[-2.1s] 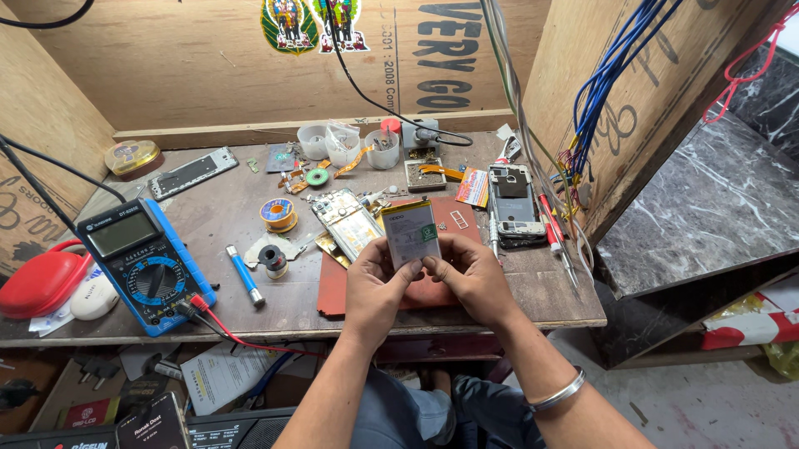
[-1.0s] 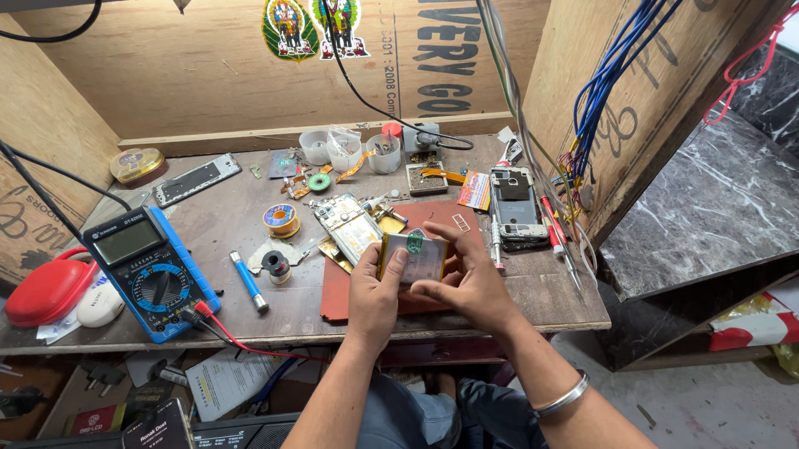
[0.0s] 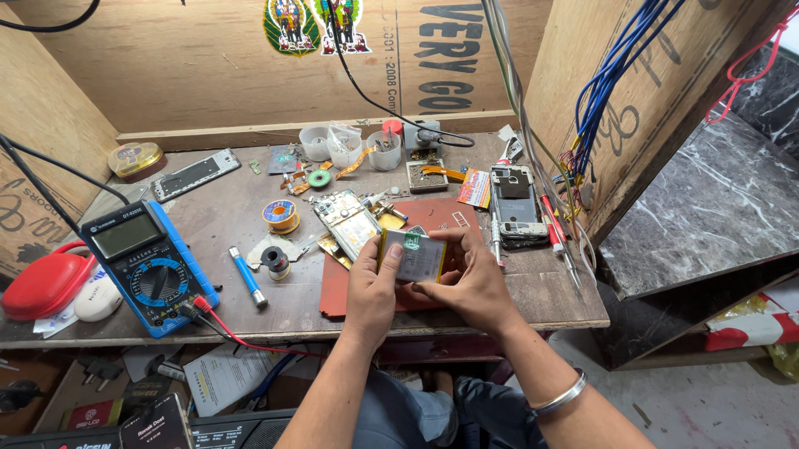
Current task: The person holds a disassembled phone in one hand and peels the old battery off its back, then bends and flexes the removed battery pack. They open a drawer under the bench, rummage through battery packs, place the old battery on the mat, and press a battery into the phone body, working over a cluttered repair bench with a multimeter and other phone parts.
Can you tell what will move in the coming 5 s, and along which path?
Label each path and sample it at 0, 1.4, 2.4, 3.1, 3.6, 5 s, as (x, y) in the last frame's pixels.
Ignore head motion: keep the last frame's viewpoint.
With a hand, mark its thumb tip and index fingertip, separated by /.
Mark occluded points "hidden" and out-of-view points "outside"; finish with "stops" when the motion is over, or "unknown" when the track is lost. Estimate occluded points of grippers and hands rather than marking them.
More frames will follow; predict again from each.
silver phone battery with yellow edges: (412, 257) (415, 260) (407, 263) (405, 263) (412, 239) (425, 249)
left hand: (395, 246)/(406, 235) (399, 247)/(408, 237) (397, 259)/(393, 230) (395, 261)/(385, 230) (401, 258)/(390, 230) (387, 248)/(399, 229)
right hand: (419, 285)/(430, 237) (414, 292)/(421, 242) (414, 295)/(418, 239) (411, 295)/(418, 239) (409, 286)/(434, 222) (447, 246)/(459, 207)

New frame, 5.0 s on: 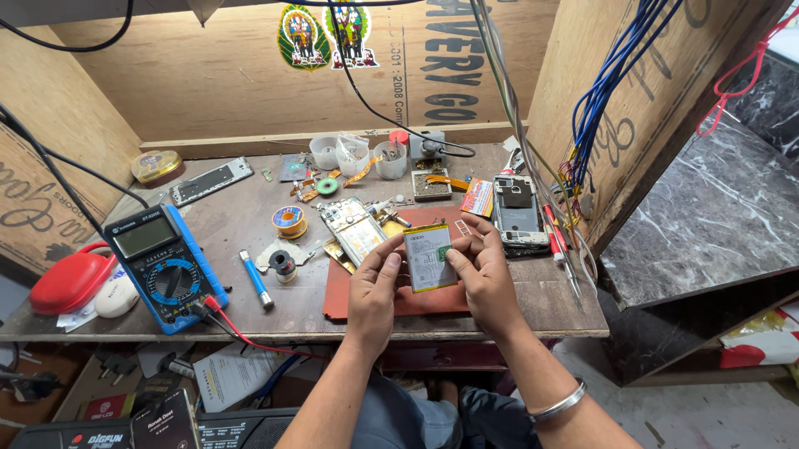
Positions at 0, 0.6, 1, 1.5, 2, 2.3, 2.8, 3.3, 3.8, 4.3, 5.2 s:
black smartphone: (164, 424) (164, 424) (164, 424) (164, 424) (168, 430) outside outside (162, 430) (167, 418) stops
left hand: (392, 256)/(404, 237) (351, 272)/(356, 256) (215, 376)/(199, 354) (166, 404)/(88, 397) (184, 409)/(69, 411) (163, 428)/(31, 445) (199, 418)/(70, 426) (205, 413)/(81, 397) (199, 420)/(95, 396) (239, 360)/(160, 322) (350, 234)/(338, 225)

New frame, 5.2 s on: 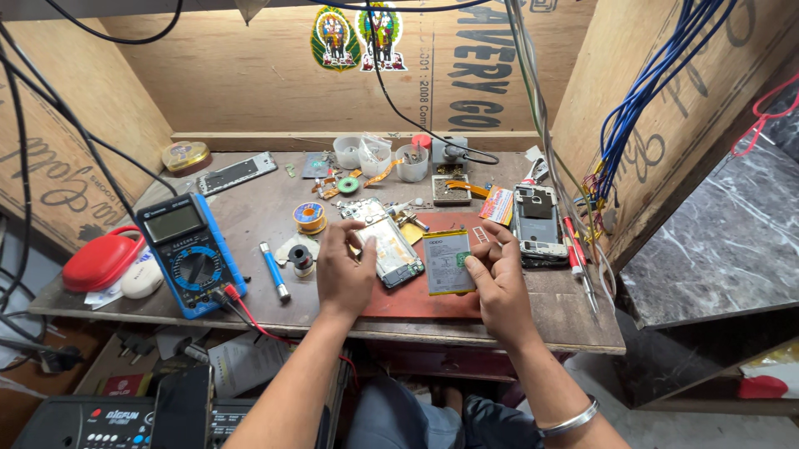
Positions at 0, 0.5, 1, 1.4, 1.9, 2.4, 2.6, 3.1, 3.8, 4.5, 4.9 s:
silver phone battery with yellow edges: (448, 262) (454, 258) (494, 243) (526, 250) (542, 276) (472, 280) stops
right hand: (471, 260)/(483, 225) (480, 259)/(492, 227) (523, 253)/(539, 229) (556, 257)/(575, 239) (569, 270)/(588, 248) (488, 280)/(504, 256) (513, 268)/(528, 252) (536, 303)/(536, 280) (591, 289)/(591, 276) (557, 306)/(558, 286) (521, 296)/(515, 275)

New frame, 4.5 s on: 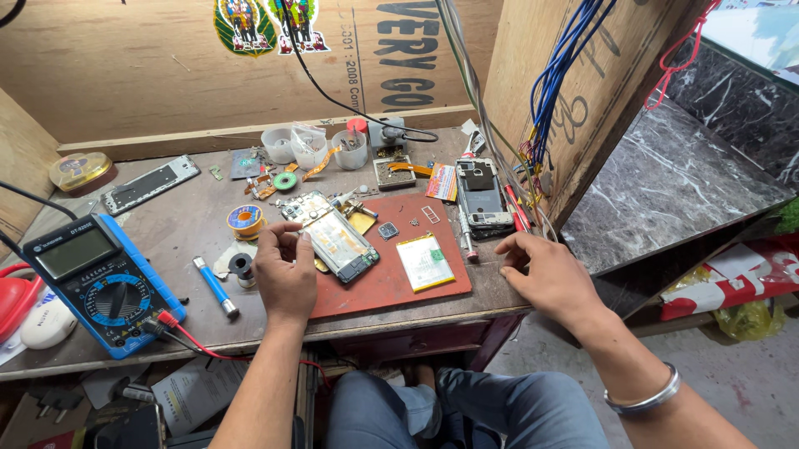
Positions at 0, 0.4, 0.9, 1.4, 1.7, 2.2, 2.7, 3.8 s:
left hand: (305, 235)/(298, 231) (306, 234)/(298, 230) (308, 233)/(302, 229) (309, 234)/(302, 231) (312, 240)/(306, 236) (314, 250)/(309, 247) (315, 260)/(312, 258) (315, 255)/(313, 255)
right hand: (505, 270)/(503, 252) (471, 267)/(463, 247) (417, 248)/(416, 241) (422, 248)/(424, 240) (419, 255)/(424, 249) (386, 266)/(379, 256) (386, 284)/(381, 272) (383, 284)/(376, 272)

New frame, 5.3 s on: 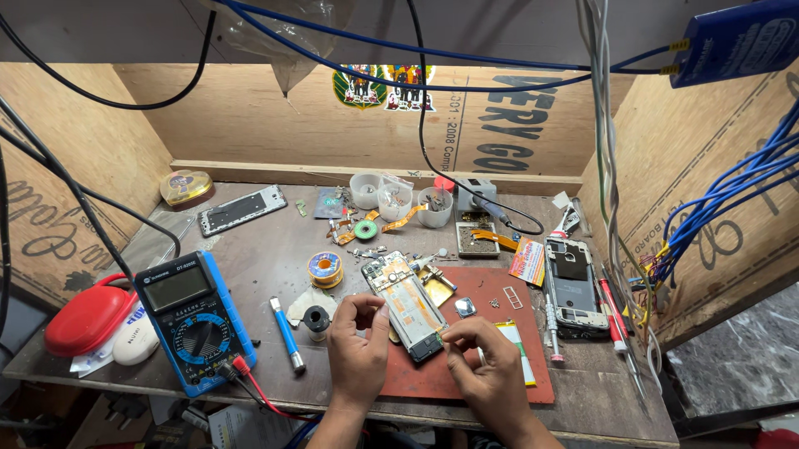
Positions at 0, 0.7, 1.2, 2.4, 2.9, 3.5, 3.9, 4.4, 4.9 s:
left hand: (382, 308)/(382, 307) (384, 306)/(381, 304) (384, 301)/(381, 299) (384, 299)/(381, 295) (386, 299)/(384, 295) (389, 299)/(386, 296) (388, 299)/(386, 297) (390, 302)/(386, 299) (442, 330)/(433, 308)
right hand: (448, 348)/(447, 339) (449, 348)/(451, 337) (563, 339)/(571, 318) (481, 371)/(510, 311) (484, 373)/(504, 306) (491, 383)/(502, 300) (491, 350)/(502, 303) (518, 324)/(503, 305) (509, 331)/(483, 342)

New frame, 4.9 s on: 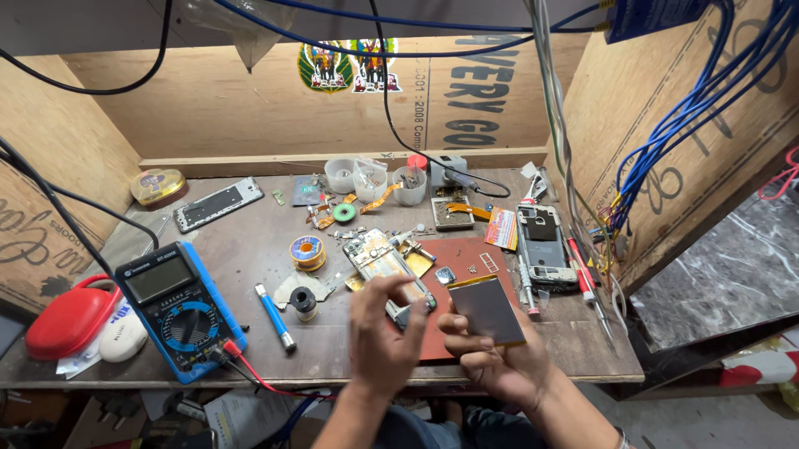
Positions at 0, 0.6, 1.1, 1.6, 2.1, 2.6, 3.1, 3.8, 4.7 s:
silver phone battery with yellow edges: (487, 312) (452, 308) (453, 318) stops
left hand: (421, 301)/(411, 280) (442, 302)/(419, 274) (442, 310)/(414, 295) (445, 312)/(421, 287) (446, 317)/(440, 314) (452, 318)/(445, 319) (454, 318)/(448, 314) (453, 318)/(449, 310) (451, 320)/(428, 313)
right hand: (484, 297)/(461, 309) (478, 296)/(463, 288) (457, 315)/(454, 313) (459, 316)/(454, 308) (461, 319)/(454, 301) (463, 319)/(460, 316) (464, 322)/(459, 309) stops

